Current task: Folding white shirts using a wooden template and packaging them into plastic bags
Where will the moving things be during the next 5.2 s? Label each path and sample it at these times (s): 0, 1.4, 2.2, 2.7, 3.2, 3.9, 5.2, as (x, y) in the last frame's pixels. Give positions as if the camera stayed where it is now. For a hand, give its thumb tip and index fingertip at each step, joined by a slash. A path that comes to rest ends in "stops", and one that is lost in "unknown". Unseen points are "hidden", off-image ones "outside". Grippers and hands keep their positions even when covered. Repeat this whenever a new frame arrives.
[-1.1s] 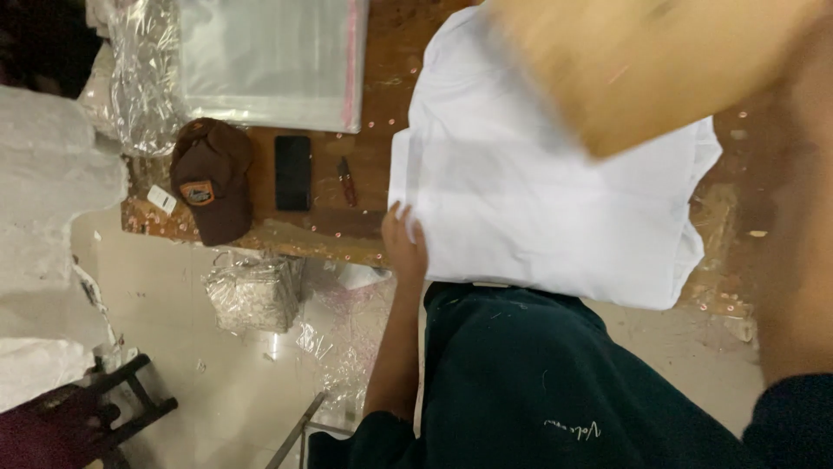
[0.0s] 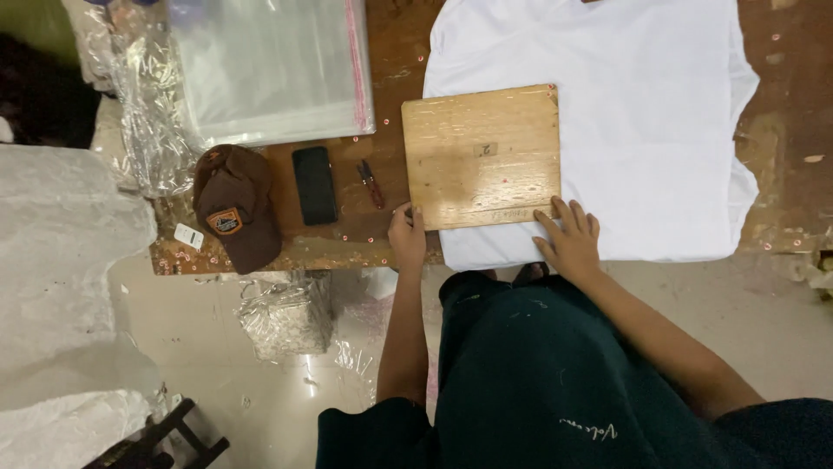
wooden folding board: (483, 156) (417, 151) stops
white shirt: (599, 124) (657, 180) (615, 102) (620, 77) (602, 65) (603, 125) (601, 133)
left hand: (415, 209)/(411, 204) (501, 230)/(517, 228) (526, 207)/(528, 182) (509, 164)/(504, 147) outside (502, 152)/(493, 156) (528, 114)/(508, 86)
right hand: (535, 239)/(536, 214) (755, 234)/(753, 212) (595, 198)/(602, 168) (772, 105)/(804, 90) outside (726, 116)/(727, 111) (703, 94)/(731, 64)

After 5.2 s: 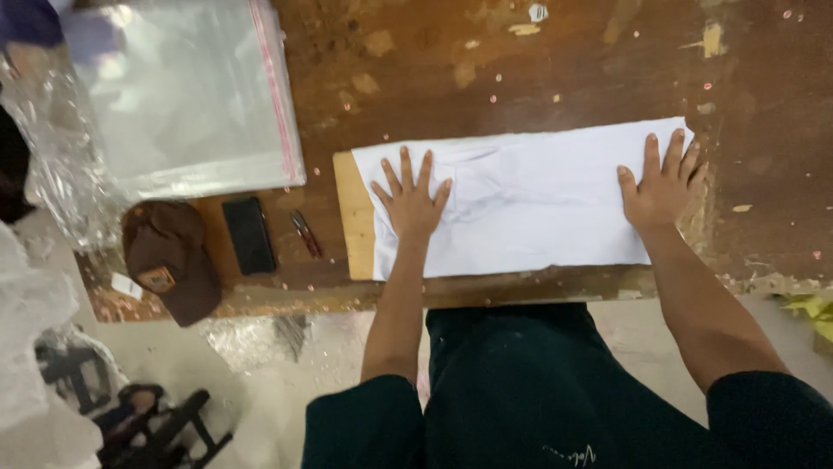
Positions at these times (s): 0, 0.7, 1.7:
white shirt: (523, 202) (514, 199) (402, 235)
left hand: (449, 180)/(428, 150) (644, 264)/(660, 228) (367, 292)/(377, 279)
right hand: (623, 166)/(653, 131) (665, 139)/(676, 109) (340, 194)/(332, 163)

